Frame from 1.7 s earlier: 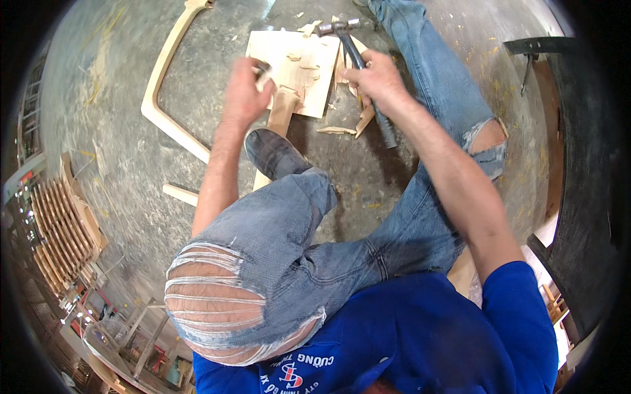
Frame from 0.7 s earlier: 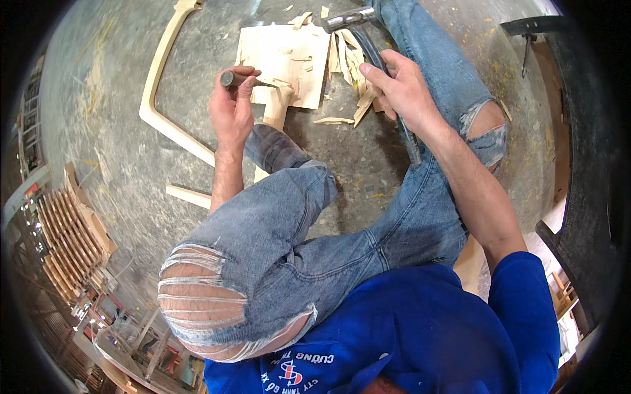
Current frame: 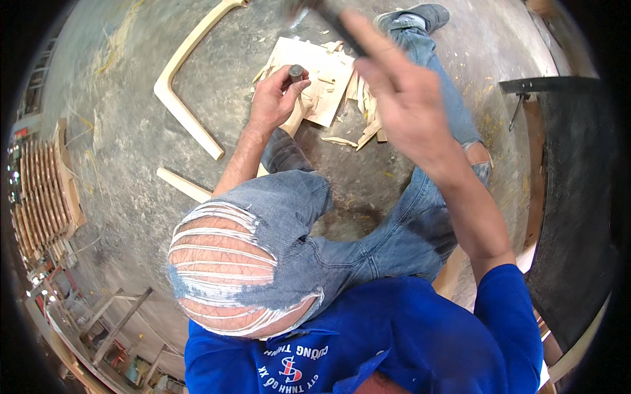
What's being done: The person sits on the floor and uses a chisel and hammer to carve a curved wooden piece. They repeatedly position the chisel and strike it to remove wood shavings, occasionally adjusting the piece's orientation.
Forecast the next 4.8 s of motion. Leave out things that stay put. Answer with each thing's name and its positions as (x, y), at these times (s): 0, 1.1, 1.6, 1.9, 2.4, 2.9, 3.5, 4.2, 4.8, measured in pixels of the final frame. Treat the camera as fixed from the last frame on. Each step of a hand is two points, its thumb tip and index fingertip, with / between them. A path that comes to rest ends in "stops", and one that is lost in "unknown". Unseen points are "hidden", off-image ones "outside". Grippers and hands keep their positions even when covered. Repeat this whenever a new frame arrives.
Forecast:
hammer with dark handle: (340, 30) (326, 61) (316, 76) (319, 86) (383, 82) (384, 74) (383, 81) (379, 85) (377, 87)
wood chisel: (295, 77) (300, 83) (300, 90) (298, 92) (287, 97) (304, 137) (287, 122) (276, 92) (274, 88)
left hand: (308, 81)/(304, 75) (309, 90)/(306, 84) (307, 91)/(303, 81) (309, 94)/(306, 85) (306, 94)/(300, 93) (296, 128)/(290, 126) (276, 132)/(282, 120) (276, 92)/(271, 76) (277, 84)/(270, 74)
right hand: (366, 65)/(359, 16) (351, 86)/(341, 50) (345, 100)/(328, 57) (355, 110)/(347, 69) (383, 101)/(388, 75) (383, 95)/(386, 72) (383, 98)/(386, 75) (378, 101)/(380, 78) (377, 102)/(379, 80)

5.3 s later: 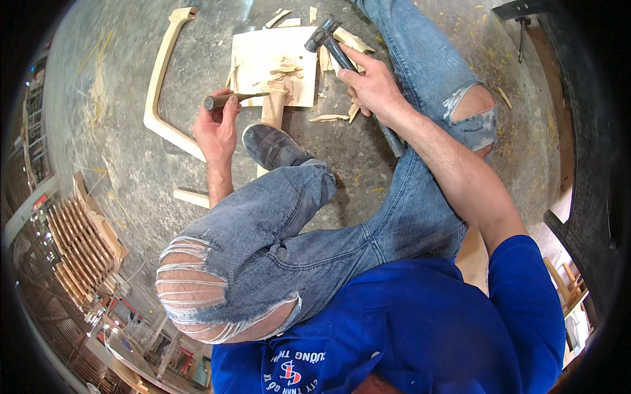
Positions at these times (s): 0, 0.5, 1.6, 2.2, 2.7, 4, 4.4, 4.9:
hammer with dark handle: (342, 59) (341, 60) (338, 62) (339, 62) (339, 63) (339, 63) (340, 63) (246, 61)
left hand: (233, 98)/(228, 90) (231, 94)/(225, 91) (245, 103)/(235, 96) (248, 104)/(237, 95) (249, 104)/(239, 95) (251, 103)/(241, 94) (252, 101)/(243, 91) (264, 90)/(257, 83)
right hand: (343, 77)/(342, 49) (343, 79)/(340, 52) (340, 79)/(340, 50) (342, 81)/(338, 53) (340, 80)/(340, 50) (340, 80)/(340, 51) (340, 79)/(340, 51) (297, 97)/(258, 53)

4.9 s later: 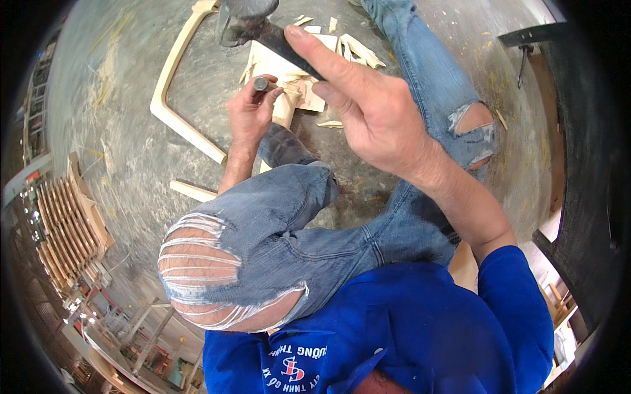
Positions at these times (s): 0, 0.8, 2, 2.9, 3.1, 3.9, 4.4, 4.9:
hammer with dark handle: (286, 49) (258, 29) (356, 74) (361, 72) (364, 71) (361, 74) (357, 78) (357, 78)
wood chisel: (260, 89) (271, 85) (292, 106) (271, 77) (239, 51) (247, 75) stops
left hand: (281, 88)/(275, 80) (288, 88)/(279, 79) (301, 141)/(308, 131) (270, 73)/(275, 67) (259, 50)/(256, 35) (248, 66)/(241, 63) (252, 68)/(248, 66) (257, 65)/(253, 63)
right hand: (325, 91)/(300, 44) (301, 80)/(266, 28) (360, 95)/(358, 66) (365, 93)/(364, 67) (365, 92)/(365, 64) (361, 95)/(362, 68) stops

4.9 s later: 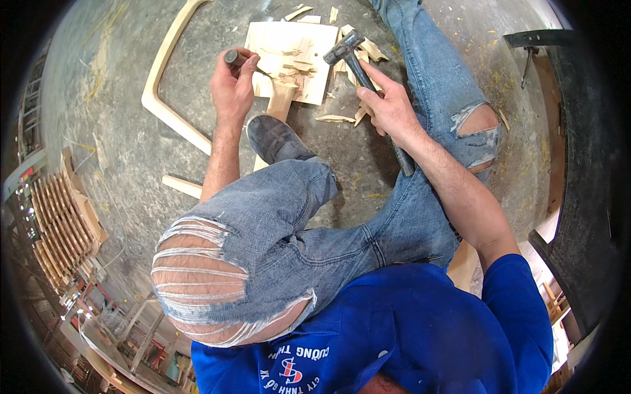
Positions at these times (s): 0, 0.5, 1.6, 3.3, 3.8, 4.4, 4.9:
hammer with dark handle: (359, 72) (366, 16) (375, 54) (373, 62) (279, 55) (270, 78) (310, 38)
wood chisel: (246, 65) (254, 62) (247, 68) (248, 86) (258, 73) (260, 82) (260, 69)
left hand: (253, 56)/(248, 54) (264, 53)/(259, 51) (254, 61)/(248, 58) (256, 83)/(249, 76) (276, 75)/(270, 68) (281, 77)/(271, 70) (279, 73)/(274, 65)
right hand: (361, 94)/(362, 65) (315, 7)/outside (378, 74)/(377, 45) (373, 79)/(374, 49) (316, 97)/(288, 51) (310, 102)/(277, 70) (305, 78)/(274, 31)

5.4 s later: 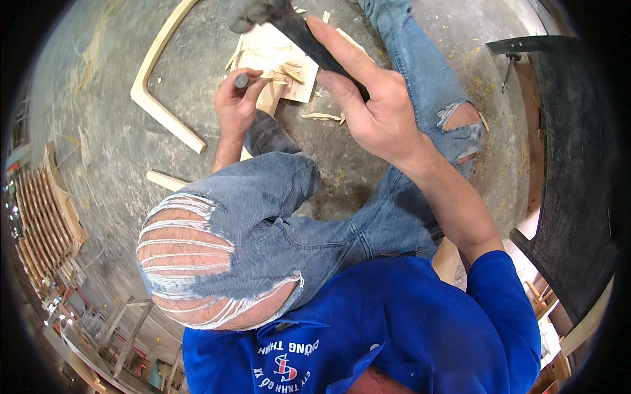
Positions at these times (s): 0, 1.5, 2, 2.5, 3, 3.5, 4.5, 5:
hammer with dark handle: (311, 44) (348, 57) (348, 57) (326, 54) (289, 62) (299, 64) (360, 48) (355, 62)
wood chisel: (246, 81) (249, 82) (252, 81) (259, 72) (267, 69) (267, 75) (226, 68) (247, 69)
left hand: (264, 80)/(257, 73) (257, 81)/(244, 72) (261, 81)/(248, 72) (277, 73)/(268, 68) (284, 73)/(273, 65) (284, 74)/(272, 66) (240, 62)/(238, 56) (261, 76)/(253, 81)
right hand: (325, 76)/(315, 25) (351, 81)/(353, 49) (351, 82)/(353, 49) (339, 90)/(331, 43) (332, 91)/(309, 53) (323, 99)/(306, 58) (356, 70)/(360, 42) (352, 83)/(357, 55)

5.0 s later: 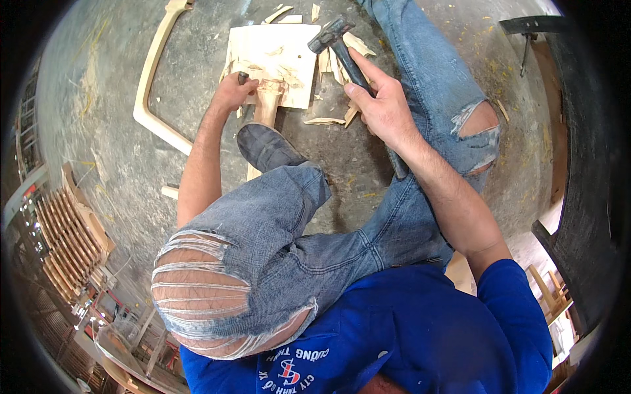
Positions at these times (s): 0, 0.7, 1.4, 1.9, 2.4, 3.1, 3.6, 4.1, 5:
hammer with dark handle: (349, 63) (349, 73) (345, 78) (336, 82) (345, 84) (350, 88) (348, 92) stops
wood chisel: (243, 78) (219, 76) (209, 117) (203, 129) (196, 141) (235, 51) (236, 54) (230, 60) (215, 78)
left hand: (258, 82)/(251, 88) (235, 76)/(230, 79) (222, 122)/(219, 127) (258, 188)/(250, 181) (210, 138)/(200, 135) (233, 33)/(233, 31) (233, 37)/(233, 32) (229, 47)/(224, 45) (215, 73)/(206, 70)
right hand: (348, 89)/(351, 54) (344, 95)/(350, 64) (344, 96)/(343, 64) (339, 102)/(337, 71) (343, 103)/(344, 74) (345, 108)/(351, 85) (344, 112)/(348, 84) stops

